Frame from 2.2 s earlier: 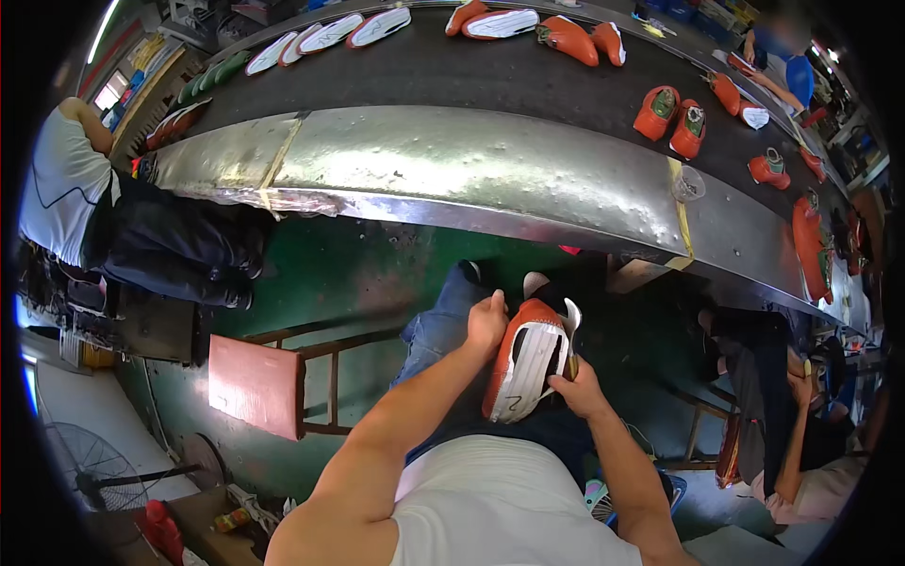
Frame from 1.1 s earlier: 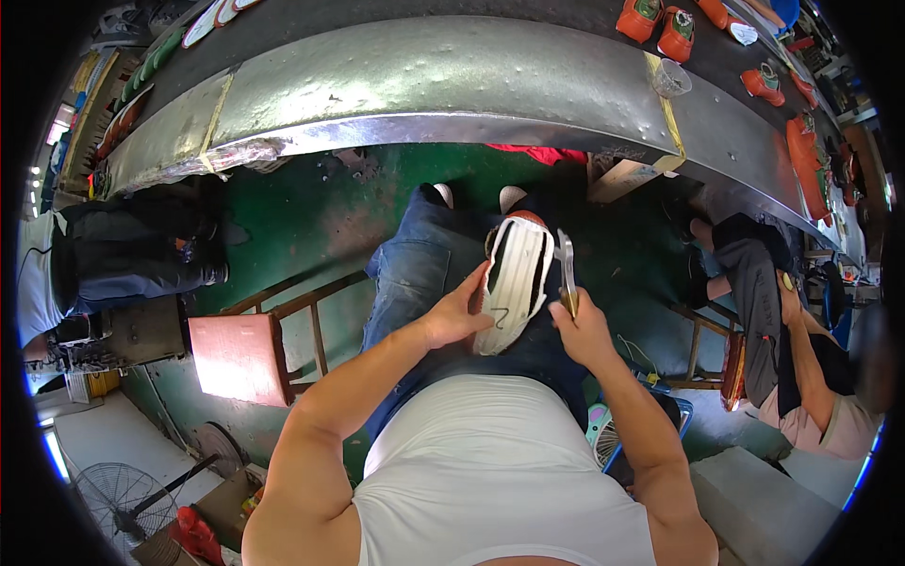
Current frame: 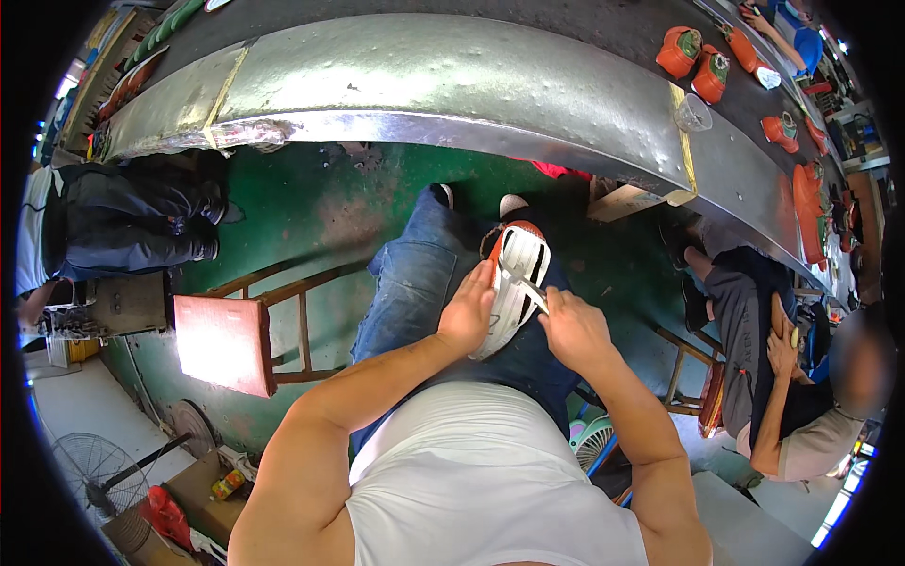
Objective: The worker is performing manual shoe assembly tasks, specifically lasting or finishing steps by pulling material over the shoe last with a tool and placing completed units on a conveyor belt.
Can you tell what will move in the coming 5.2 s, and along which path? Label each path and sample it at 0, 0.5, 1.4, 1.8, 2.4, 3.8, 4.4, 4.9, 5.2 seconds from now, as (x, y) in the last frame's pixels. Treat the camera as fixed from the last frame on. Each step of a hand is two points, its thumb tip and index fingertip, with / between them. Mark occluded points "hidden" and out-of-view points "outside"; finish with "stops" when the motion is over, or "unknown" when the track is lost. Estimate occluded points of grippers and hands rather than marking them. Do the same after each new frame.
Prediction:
metal lasting pliers: (529, 290) (547, 258) (583, 322) (566, 317) (536, 314) (550, 313) (556, 302) (515, 330) (522, 346)
orange shoe on green last: (509, 289) (514, 285) (531, 266) (523, 302) (520, 296) (499, 297) stops
left hand: (491, 293)/(486, 261) (505, 302)/(517, 268) (541, 302)/(544, 213) (520, 308)/(519, 277) (497, 302)/(488, 305) (510, 268)/(510, 262) (518, 279)/(516, 271) (511, 276)/(512, 272) (506, 288)/(500, 272)
right hand: (546, 320)/(552, 300) (551, 289)/(557, 283) (563, 350)/(564, 332) (561, 349)/(560, 341) (546, 349)/(543, 336) (558, 337)/(545, 339) (564, 335)/(567, 337) (538, 346)/(544, 335) (533, 370)/(535, 358)

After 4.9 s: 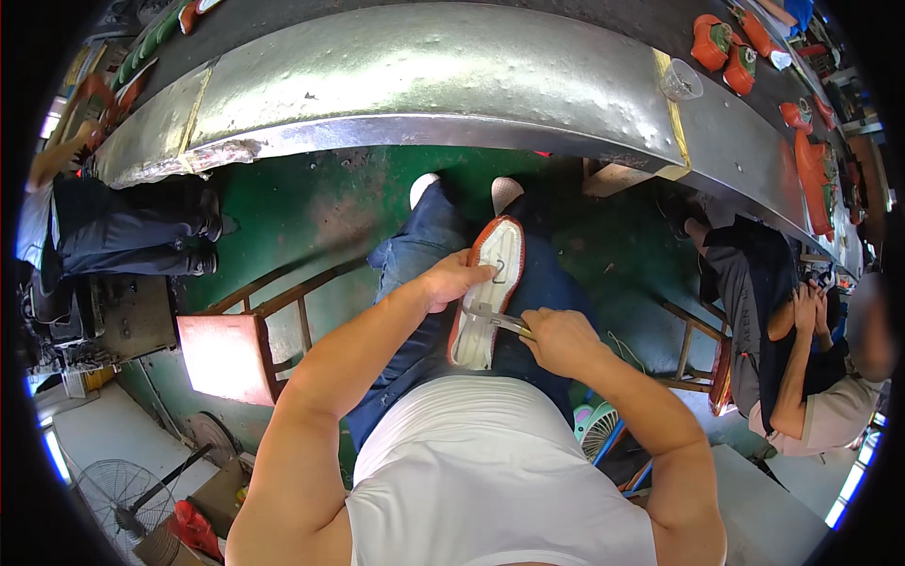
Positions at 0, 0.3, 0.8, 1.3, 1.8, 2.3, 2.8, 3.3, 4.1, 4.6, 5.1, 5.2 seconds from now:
metal lasting pliers: (506, 323) (515, 339) (519, 359) (533, 295) (620, 187) (624, 99) (626, 122) (629, 135) (601, 166) (579, 314) (505, 313) (506, 312)
orange shoe on green last: (485, 293) (489, 293) (500, 288) (495, 289) (464, 224) outside outside stops
orange shoe on green last: hidden hidden hidden hidden outside outside outside outside (469, 295) (486, 302) (460, 306) (459, 305)
left hand: (497, 268)/(500, 262) (494, 280)/(488, 263) (495, 295)/(476, 257) (489, 323)/(464, 271) (436, 281)/(439, 202) outside outside outside (440, 328)/(433, 275) (526, 267)/(529, 224) (456, 271)/(455, 223) (451, 266)/(455, 223)
right hand: (531, 338)/(536, 326) (529, 363)/(530, 349) (534, 383)/(540, 383) (544, 322)/(548, 338) (617, 218)/(636, 190) (631, 124)/(652, 101) (631, 144)/(654, 119) (628, 149)/(653, 126) (598, 192)/(620, 170) (565, 351)/(565, 339) (508, 359)/(499, 344) (503, 353)/(494, 346)

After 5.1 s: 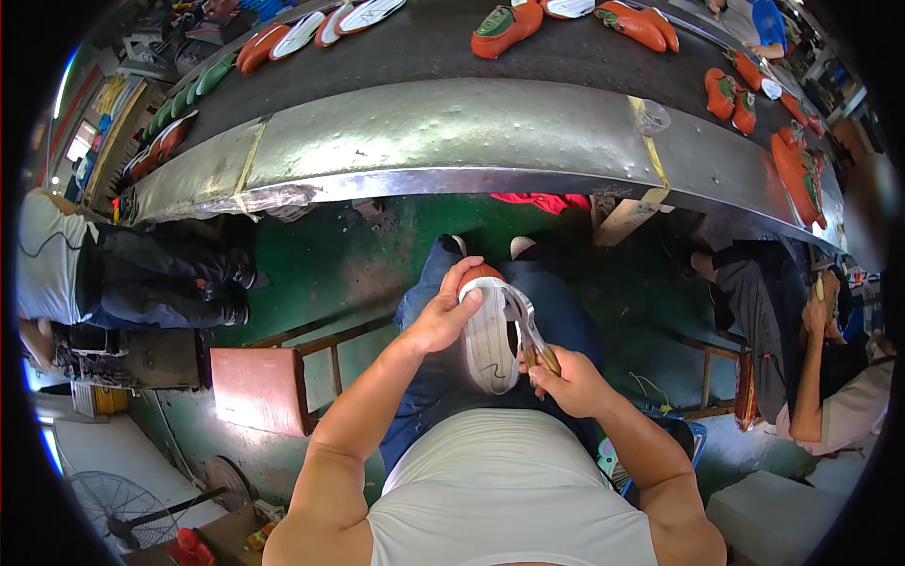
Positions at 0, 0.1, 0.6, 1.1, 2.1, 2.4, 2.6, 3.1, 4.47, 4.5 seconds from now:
metal lasting pliers: (527, 331) (528, 330) (541, 323) (529, 311) (547, 241) (557, 237) (558, 243) (566, 240) (563, 346) (558, 351)
orange shoe on green last: (506, 28) (506, 28) (506, 28) (506, 28) (506, 28) (506, 28) (538, 29) (557, 44) stops
orange shoe on green last: (488, 330) (487, 329) (497, 326) (498, 326) (533, 316) (542, 295) (540, 287) (543, 286) (520, 325) (520, 325)
left hand: (484, 296)/(480, 259) (479, 290)/(480, 259) (493, 285)/(495, 257) (496, 289)/(501, 260) (511, 323)/(514, 275) (502, 103)/(495, 90) (523, 51)/(497, 33) (487, 125)/(484, 103) (511, 353)/(504, 309) (513, 357)/(501, 309)
right hand: (533, 371)/(523, 361) (527, 365)/(519, 363) (545, 356)/(535, 355) (534, 333)/(536, 322) (544, 279)/(544, 258) (550, 273)/(551, 248) (550, 275)/(555, 250) (553, 274)/(557, 248) (572, 369)/(576, 353) (573, 377)/(575, 360)

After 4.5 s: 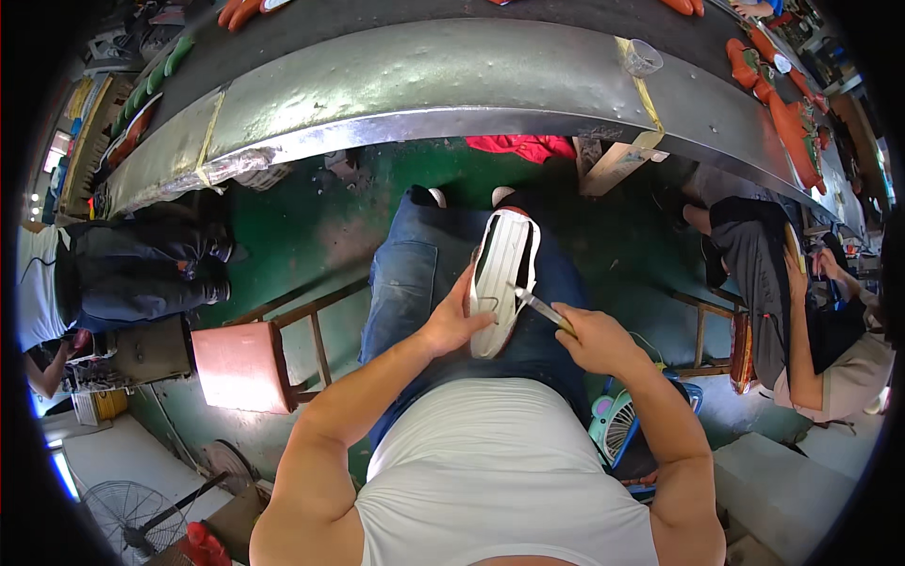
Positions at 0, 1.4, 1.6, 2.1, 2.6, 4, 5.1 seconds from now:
metal lasting pliers: (543, 310) (516, 266) (527, 268) (522, 260) (564, 292) (520, 299) (523, 319)
orange shoe on green last: (501, 283) (500, 281) (500, 280) (500, 281) (494, 249) (489, 286) (492, 287)
left hand: (494, 318)/(480, 266) (469, 271)/(474, 254) (488, 282)/(486, 247) (478, 290)/(461, 256) (456, 296)/(465, 233) (492, 259)/(485, 248) (507, 263)/(496, 259)
right hand: (559, 338)/(562, 319) (533, 289)/(540, 268) (540, 289)/(545, 276) (528, 279)/(541, 276) (548, 327)/(551, 321) (518, 322)/(514, 321) (538, 335)/(540, 312)

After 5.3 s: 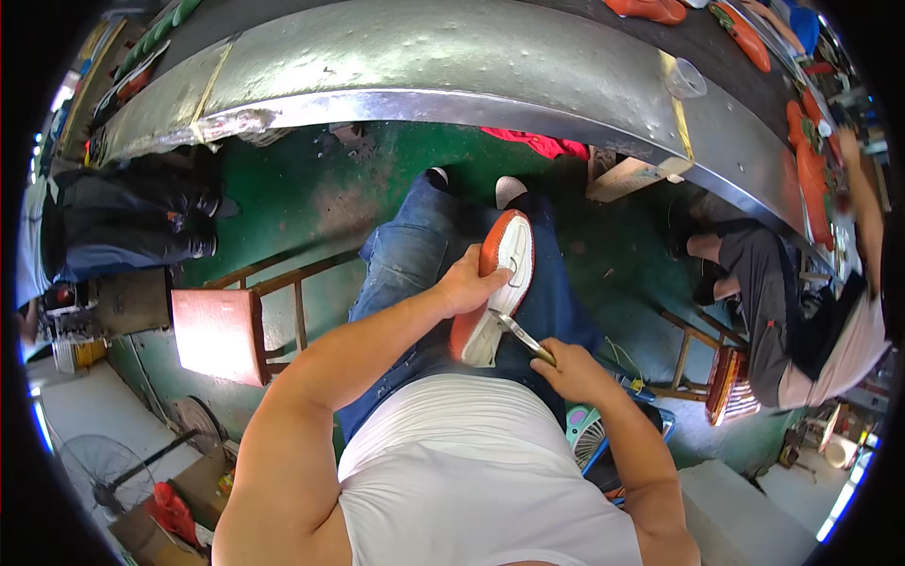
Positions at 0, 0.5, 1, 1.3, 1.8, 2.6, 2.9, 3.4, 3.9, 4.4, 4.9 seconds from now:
metal lasting pliers: (523, 337) (542, 308) (555, 306) (529, 333) (522, 278) stops
orange shoe on green last: (492, 289) (498, 282) (492, 281) (479, 135) (480, 129) (469, 109) (472, 88) outside stops
left hand: (509, 274)/(487, 253) (492, 310)/(467, 258) (484, 318)/(469, 253) (401, 124)/(481, 124) (432, 104)/(498, 111) (410, 76)/(479, 72) (412, 55)/(482, 51) outside outside outside outside
right hand: (535, 359)/(539, 346) (548, 351)/(551, 353) (554, 329)/(552, 337) (537, 353)/(553, 345) (527, 233)/(542, 182) (460, 109)/(446, 64) (482, 40)/(454, 26) (593, 108)/(620, 83) (593, 116)/(617, 86) (598, 112)/(624, 88) (598, 102)/(624, 81)

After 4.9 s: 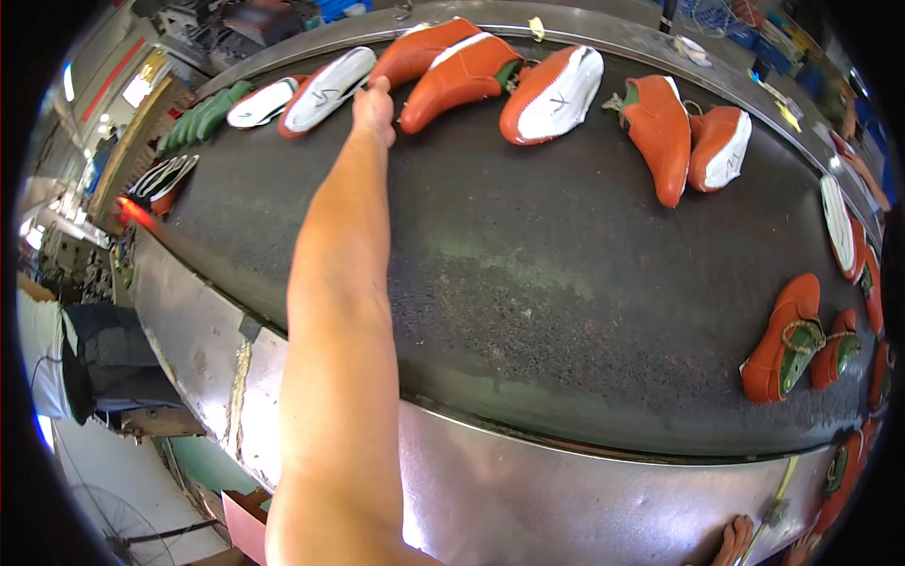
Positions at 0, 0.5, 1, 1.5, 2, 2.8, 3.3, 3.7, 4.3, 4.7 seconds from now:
orange shoe on green last: (419, 50) (431, 50) (354, 147) outside outside outside outside outside outside outside
left hand: (384, 76)/(361, 87) (425, 77)/(411, 82) (297, 176)/(311, 180) outside outside outside outside outside outside/(578, 557) outside
right hand: (690, 564)/(732, 523) outside/(725, 531) (669, 559)/(716, 524) outside outside outside outside outside outside outside

